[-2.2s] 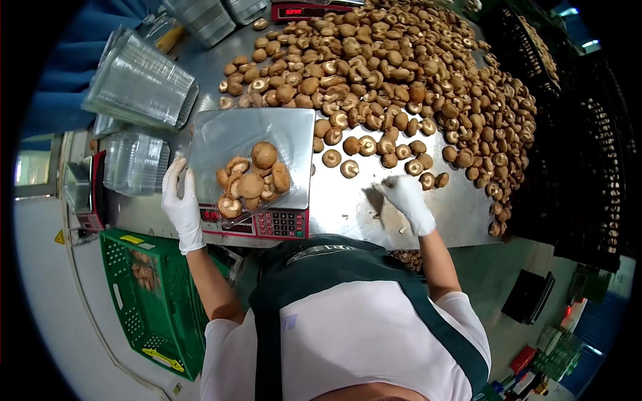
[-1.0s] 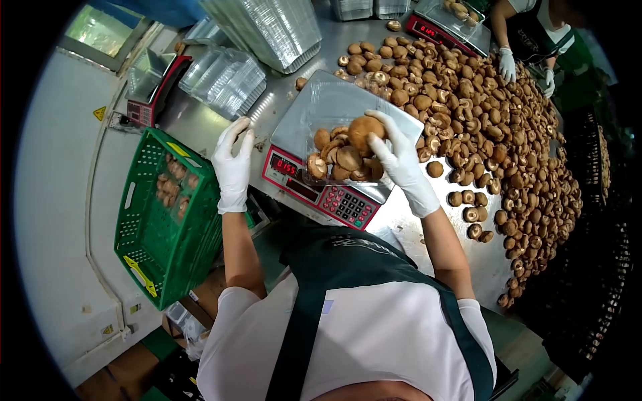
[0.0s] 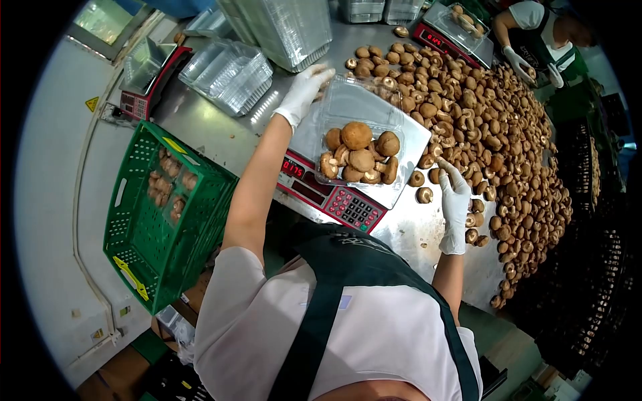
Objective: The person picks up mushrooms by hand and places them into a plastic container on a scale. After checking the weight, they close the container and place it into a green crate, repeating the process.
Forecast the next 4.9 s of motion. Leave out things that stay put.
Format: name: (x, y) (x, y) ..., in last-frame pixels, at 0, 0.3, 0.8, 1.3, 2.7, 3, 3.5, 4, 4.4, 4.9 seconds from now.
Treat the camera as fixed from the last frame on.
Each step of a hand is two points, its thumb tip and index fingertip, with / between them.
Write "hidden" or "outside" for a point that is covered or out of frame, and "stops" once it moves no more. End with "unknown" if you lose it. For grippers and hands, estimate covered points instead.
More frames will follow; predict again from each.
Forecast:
clear plastic clamshell container: (359, 152) (361, 155) (361, 155) (346, 214) (142, 213) (137, 213) (142, 219) (132, 227) hidden hidden
clear plastic clamshell container: hidden hidden hidden hidden hidden hidden hidden hidden (236, 75) (163, 38)
left hand: (332, 71)/(325, 68) (320, 131)/(321, 115) (320, 178)/(320, 172) (313, 185)/(305, 174) (150, 217)/(148, 224) (152, 204)/(142, 201) (156, 213)/(154, 207) (234, 89)/(231, 75) (229, 81)/(230, 81) (151, 47)/(153, 44)
right hand: (439, 170)/(441, 160) (427, 170)/(425, 161) (395, 187)/(398, 182) (399, 201)/(403, 201) (271, 209)/(271, 211) (287, 212)/(286, 214) (301, 222)/(299, 225) (320, 227)/(321, 226) (362, 253)/(358, 251) (396, 266)/(391, 262)

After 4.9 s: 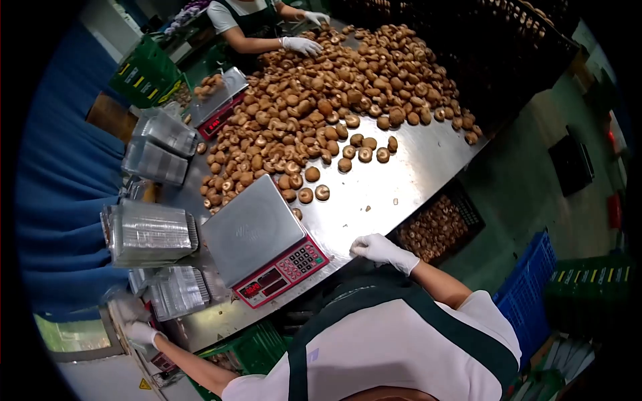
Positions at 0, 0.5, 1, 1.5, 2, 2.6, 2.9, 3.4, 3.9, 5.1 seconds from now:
clear plastic clamshell container: (128, 313) (233, 243) (235, 252) stops
left hand: (129, 323)/(128, 320) (240, 274)/(241, 259) (333, 190)/(316, 171) (347, 171)/(338, 141) (334, 191)/(318, 175) (343, 191)/(330, 174) (334, 198)/(320, 185) (341, 185)/(321, 167) (332, 203)/(313, 189) (342, 212)/(310, 195)
right hand: (354, 251)/(353, 252) (386, 181)/(386, 177) (381, 161)/(390, 134) (358, 176)/(356, 143) (359, 170)/(353, 157) (355, 175)/(353, 162) (358, 162)/(357, 155) (332, 153)/(330, 154) (380, 150)/(380, 142) (435, 174)/(434, 152)

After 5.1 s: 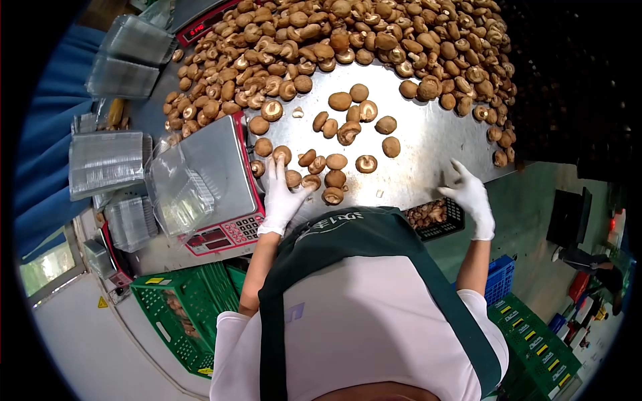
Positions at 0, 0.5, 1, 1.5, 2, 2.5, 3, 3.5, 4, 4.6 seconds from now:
large handful of brown mushrooms: (346, 118) (346, 123) (342, 109) (333, 110) (264, 125) (175, 203) (182, 202) stops
small handful of brown mushrooms: hidden hidden hidden hidden hidden (353, 169) (355, 163) (373, 136) (200, 172) (197, 185)
left hand: (311, 188)/(279, 154) (340, 194)/(323, 144) (337, 137)/(315, 88) (341, 135)/(317, 95) (271, 154)/(232, 106) (183, 227)/(155, 198) (226, 204)/(217, 176) (306, 176)/(307, 157) (155, 235)/(137, 230) (143, 232)/(134, 223)
right hand: (441, 191)/(454, 161) (365, 162)/(380, 112) (359, 133)/(360, 83) (340, 135)/(339, 95) (273, 149)/(260, 105) (184, 216)/(165, 185) (352, 185)/(355, 149) (369, 143)/(371, 122) (192, 199)/(166, 173) (167, 212)/(146, 190)

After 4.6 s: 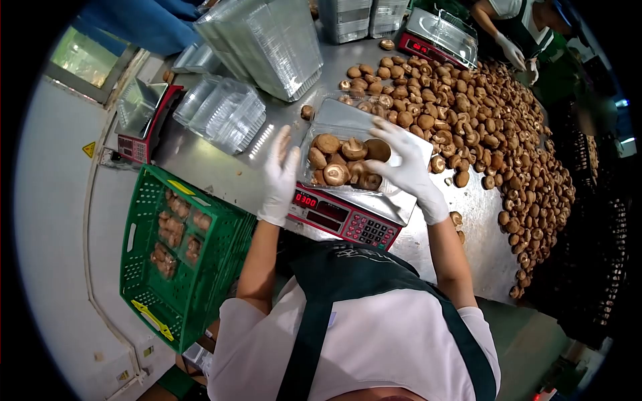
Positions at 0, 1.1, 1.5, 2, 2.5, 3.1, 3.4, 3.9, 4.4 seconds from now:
clear plastic clamshell container: (346, 160) (346, 160) (346, 160) (348, 162) (346, 161) (351, 237) (322, 249) (289, 271) (186, 259)
brown mushroom: hidden (439, 131) (457, 167) hidden hidden hidden hidden hidden hidden
left hand: (296, 148)/(286, 128) (292, 104)/(288, 98) (309, 93)/(305, 91) (302, 85)/(308, 83) (306, 176)/(304, 175) (310, 216)/(304, 211) (286, 235)/(273, 231) (254, 274)/(226, 237) (179, 263)/(192, 245)
right hand: (369, 166)/(371, 129) (439, 136)/(444, 126) (450, 172)/(456, 167) (441, 163)/(443, 153) (382, 186)/(382, 184) (392, 210)/(395, 207) (362, 216)/(358, 211) (316, 242)/(311, 233) (256, 275)/(251, 265)

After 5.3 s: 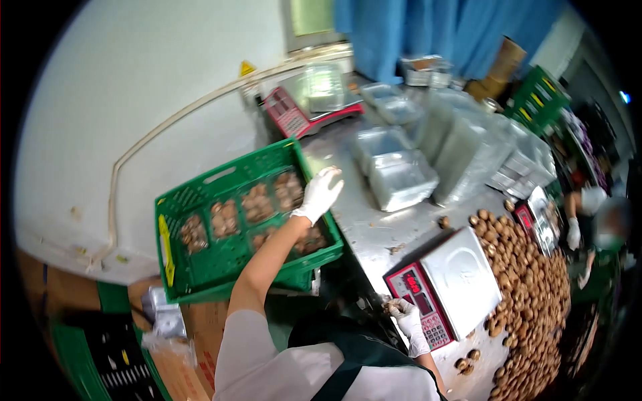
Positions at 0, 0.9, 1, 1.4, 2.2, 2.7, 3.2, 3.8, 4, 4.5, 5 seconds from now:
clear plastic clamshell container: hidden (411, 123) (420, 112) (464, 278) stops
cluster of brown mushrooms: hidden hidden hidden hidden (527, 335) (526, 329) (514, 345) (501, 351) (500, 348) (487, 362) (492, 365)
left hand: (341, 183)/(337, 173) (397, 126)/(391, 124) (409, 121)/(403, 116) (450, 297)/(456, 292) (517, 332)/(526, 319) (519, 329)/(534, 312) (499, 350)/(512, 334) (477, 358)/(491, 344) (490, 340)/(503, 322) (470, 358)/(483, 348) (460, 351)/(477, 338)
right hand: (389, 307)/(386, 304) (445, 360)/(442, 357) (450, 363)/(446, 361) (456, 373)/(475, 375) (522, 350)/(529, 350) (523, 336)/(528, 335) (508, 347)/(518, 345) (485, 366)/(498, 362) (510, 345)/(520, 344) (481, 367)/(490, 362) (484, 375)/(495, 375)

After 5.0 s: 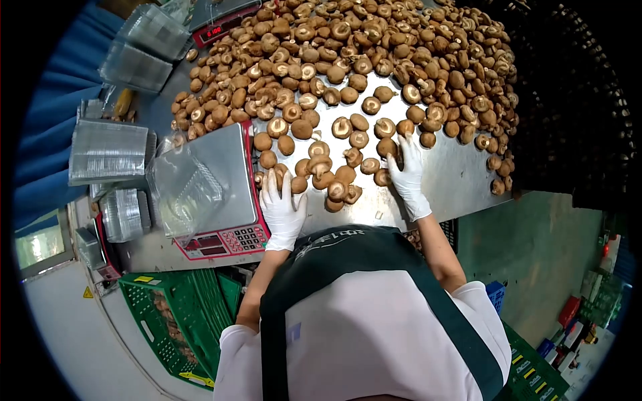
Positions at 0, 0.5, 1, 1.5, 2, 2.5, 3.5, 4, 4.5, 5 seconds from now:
left hand: (305, 196)/(288, 173) (324, 165)/(316, 138) (316, 199)/(312, 180) (321, 198)/(314, 172) (305, 195)/(288, 171) (305, 199)/(296, 180) (316, 193)/(290, 158) (335, 169)/(329, 165) (307, 171)/(306, 167) (312, 165)/(311, 165)
right hand: (390, 155)/(403, 136) (374, 125)/(379, 113) (404, 158)/(414, 145) (373, 171)/(380, 152) (374, 163)/(380, 144) (394, 133)/(400, 121) (356, 198)/(368, 155) (349, 189)/(346, 156) (347, 188)/(351, 169) (352, 176)/(348, 170)

